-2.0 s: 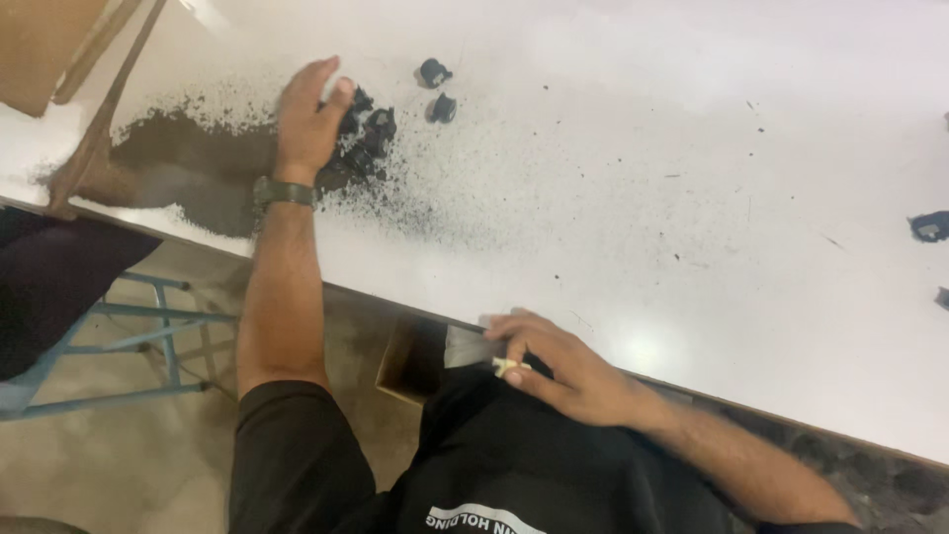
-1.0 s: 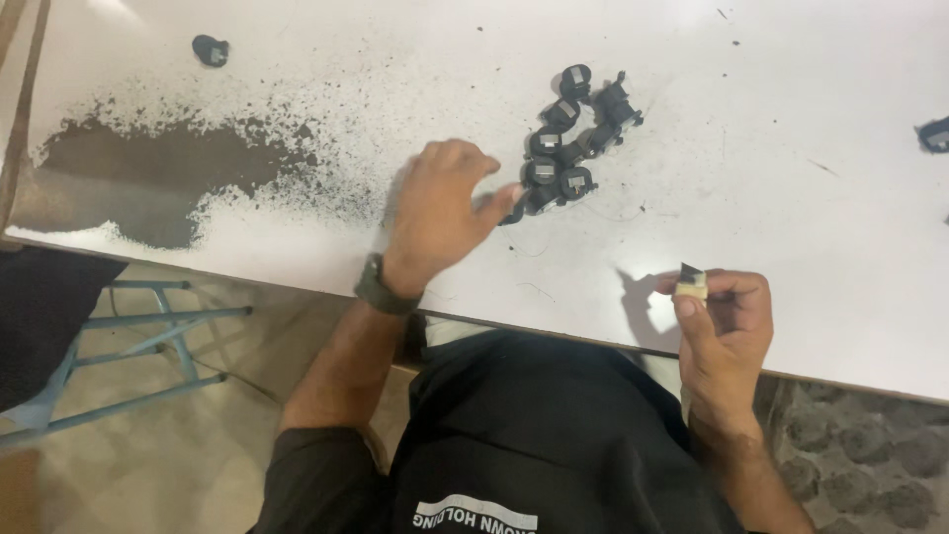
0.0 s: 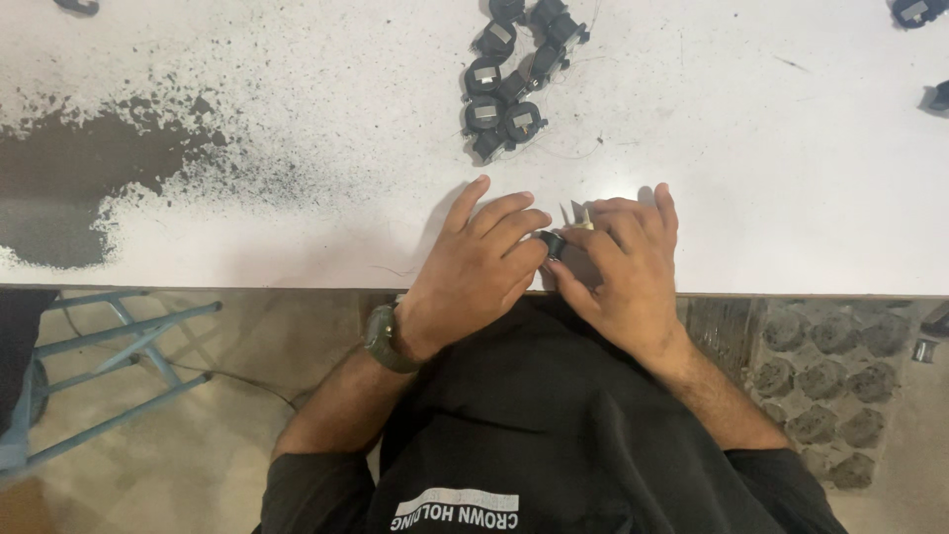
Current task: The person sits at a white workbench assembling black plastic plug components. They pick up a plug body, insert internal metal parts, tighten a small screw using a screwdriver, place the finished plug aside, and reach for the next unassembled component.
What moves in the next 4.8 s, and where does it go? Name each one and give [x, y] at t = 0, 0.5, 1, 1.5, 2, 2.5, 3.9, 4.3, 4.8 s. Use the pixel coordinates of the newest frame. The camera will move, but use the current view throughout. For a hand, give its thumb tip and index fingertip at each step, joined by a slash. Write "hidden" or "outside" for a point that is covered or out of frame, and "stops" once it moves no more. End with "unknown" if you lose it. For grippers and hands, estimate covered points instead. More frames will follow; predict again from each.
small blade with taped handle: [581, 218] [596, 228] [604, 222] [578, 286] [576, 286] [575, 284] [568, 289] [581, 250] [598, 196]
black plastic plug component: [550, 245] [563, 247] [557, 246] [554, 245] [556, 243] [556, 243] [549, 239] [532, 237] [572, 219]
left hand: [538, 266]/[540, 255] [544, 277]/[547, 257] [546, 282]/[523, 262] [541, 272]/[537, 256] [541, 271]/[542, 261] [538, 263]/[536, 253] [533, 259]/[529, 251] [512, 258]/[517, 245] [509, 238]/[522, 186]
right hand: [556, 266]/[567, 233] [562, 270]/[588, 249] [570, 274]/[584, 243] [570, 281]/[574, 274] [567, 276]/[573, 270] [567, 274]/[572, 270] [563, 276]/[566, 277] [536, 287]/[537, 269] [581, 248]/[590, 222]

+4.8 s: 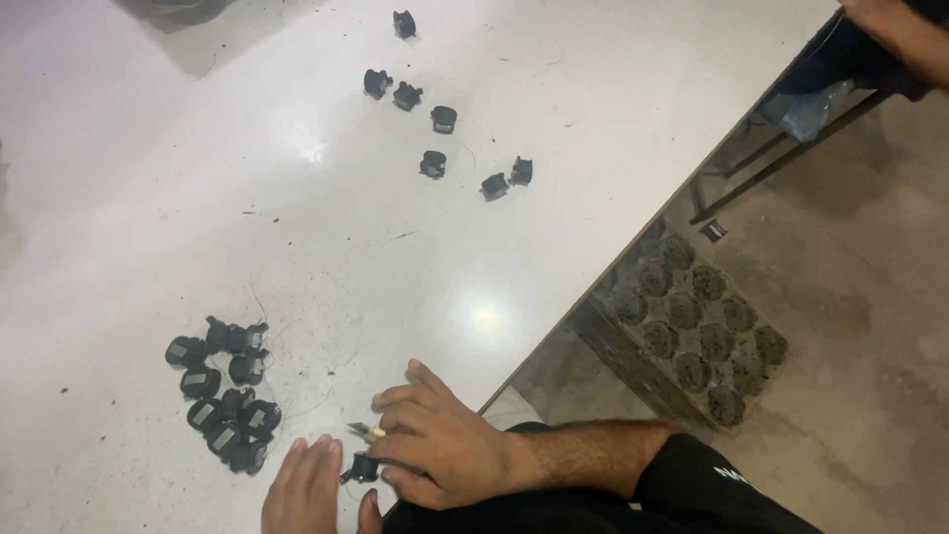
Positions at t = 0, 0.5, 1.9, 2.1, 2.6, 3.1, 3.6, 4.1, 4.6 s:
small blade with taped handle: [369, 432] [368, 436] [380, 458] [385, 462] [386, 456] [437, 510] [441, 499] [442, 487] [433, 367]
black plastic plug component: [363, 469] [381, 471] [388, 490] [398, 490] [397, 487] [414, 470] [426, 454] [426, 448] [436, 224]
left hand: [363, 493]/[332, 450] [360, 496]/[354, 471] [370, 531]/[361, 529] [381, 525]/[366, 523] [368, 533]/outside [385, 526]/outside [388, 523]/[373, 527] [388, 522]/[373, 519] [276, 474]/[236, 476]
right hand: [391, 480]/[379, 456] [399, 487]/[382, 465] [402, 513]/[388, 481] [411, 515]/[392, 485] [407, 510]/[391, 481] [431, 507]/[426, 501] [436, 493]/[429, 495] [433, 484]/[423, 490] [457, 377]/[442, 377]

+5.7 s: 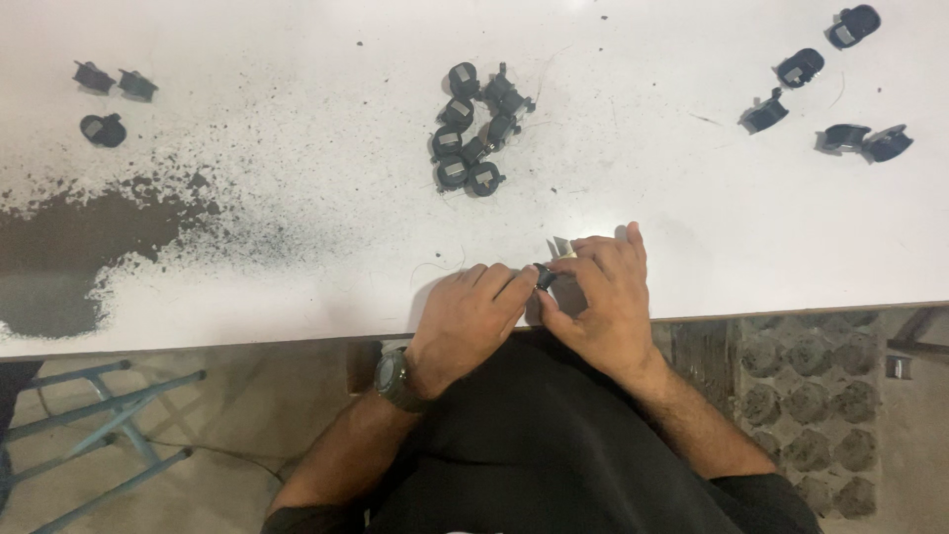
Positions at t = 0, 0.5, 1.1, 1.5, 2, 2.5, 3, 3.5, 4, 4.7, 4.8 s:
small blade with taped handle: [565, 249] [573, 243] [556, 302] [558, 306] [558, 307] [557, 308] [558, 305] [556, 311] [550, 296] [553, 307] [561, 314]
black plastic plug component: [543, 276] [539, 270] [533, 271] [532, 270] [534, 272] [531, 270] [533, 267] [532, 269] [529, 259] [529, 274] [530, 274]
left hand: [527, 298]/[534, 272] [525, 292]/[522, 279] [521, 296]/[518, 280] [515, 302]/[518, 284] [521, 291]/[518, 281] [528, 304]/[527, 288] [521, 288]/[518, 279] [518, 287]/[517, 276] [512, 278]/[514, 265] [512, 291]/[514, 276] [515, 290]/[518, 273]
right hand: [544, 296]/[556, 266] [551, 285]/[563, 262] [553, 303]/[559, 298] [551, 302]/[555, 294] [553, 303]/[558, 300] [550, 305]/[556, 298] [552, 299]/[558, 296] [550, 307]/[558, 305] [543, 296]/[549, 289] [549, 308]/[554, 303] [550, 305]/[554, 302]

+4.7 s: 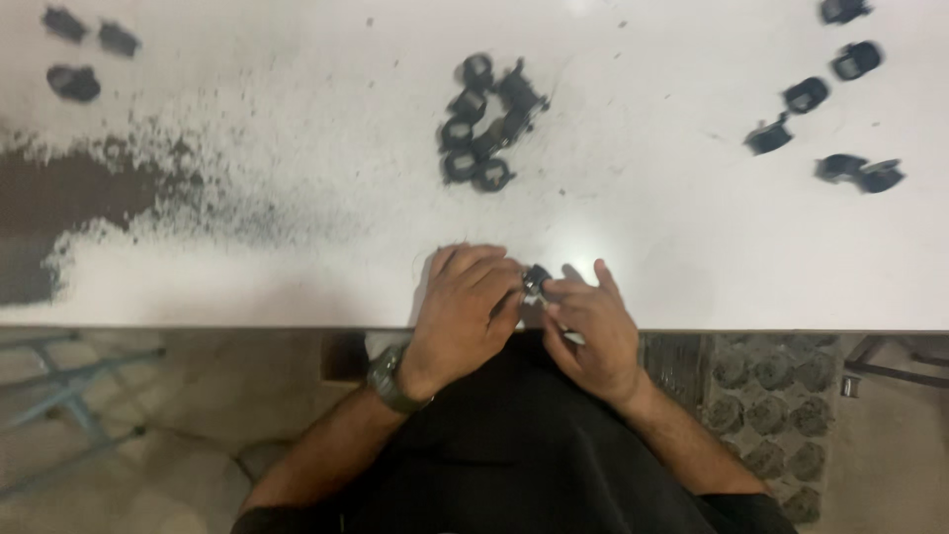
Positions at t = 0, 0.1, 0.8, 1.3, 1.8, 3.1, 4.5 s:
small blade with taped handle: [555, 314] [562, 322] [580, 303] [560, 255] [562, 263] [558, 326] [611, 249]
black plastic plug component: [535, 279] [540, 279] [535, 273] [540, 283] [538, 292] [544, 291] [633, 147]
black plastic plug component: [492, 175] [492, 175] [492, 175] [492, 175] [492, 175] [492, 175] [490, 249]
left hand: [516, 295]/[520, 281] [519, 294]/[524, 278] [513, 289]/[510, 261] [523, 291]/[520, 283] [528, 305]/[530, 298] [528, 308]/[519, 301] [497, 271]/[490, 230]
right hand: [549, 314]/[557, 310] [551, 312]/[558, 309] [587, 318]/[570, 313] [543, 302]/[555, 270] [541, 312]/[553, 281] [551, 324]/[558, 318] [601, 300]/[602, 274]

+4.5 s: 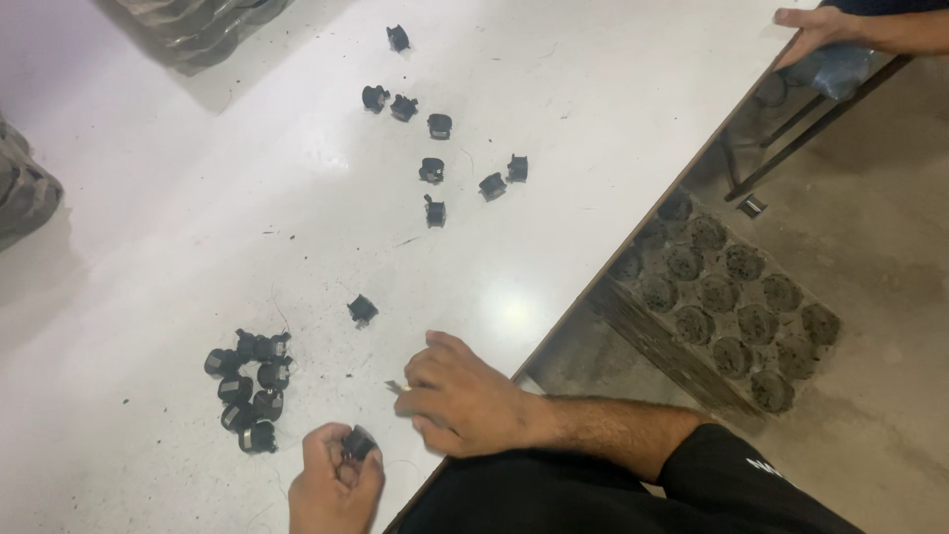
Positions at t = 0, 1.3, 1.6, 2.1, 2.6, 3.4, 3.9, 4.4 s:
small blade with taped handle: [396, 389] [386, 414] [385, 409] [416, 455] [421, 460] [408, 461] [405, 468] [369, 407]
black plastic plug component: [357, 444] [381, 448] [379, 449] [375, 447] [378, 444] [375, 447] [369, 456] [366, 447]
left hand: [374, 456]/[342, 433] [373, 477]/[360, 458] [369, 486]/[355, 478] [367, 480]/[348, 474] [380, 476]/[368, 469] [367, 475]/[358, 473] [360, 486]/[353, 481] [370, 444]/[358, 440]
right hand: [426, 426]/[406, 412] [401, 457]/[384, 430] [402, 456]/[385, 427] [418, 454]/[404, 452] [410, 457]/[396, 458] [416, 460]/[399, 466] [410, 465]/[389, 472] [398, 451]/[375, 424]

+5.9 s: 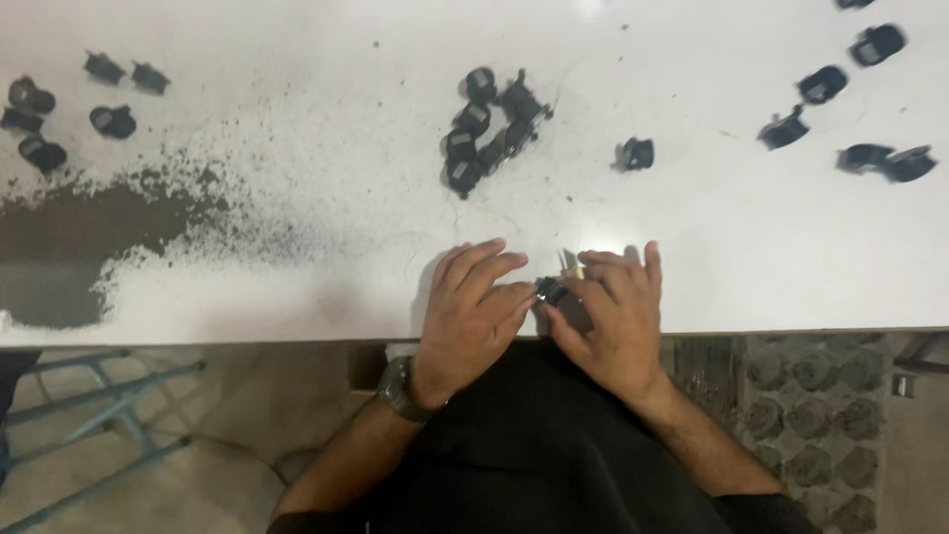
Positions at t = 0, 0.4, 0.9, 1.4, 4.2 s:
left hand: [531, 302]/[529, 288] [536, 302]/[534, 289] [543, 314]/[541, 302] [527, 301]/[517, 298] [479, 257]/[471, 261]
right hand: [549, 312]/[563, 281] [549, 311]/[563, 282] [553, 315]/[565, 286] [560, 314]/[568, 286] outside

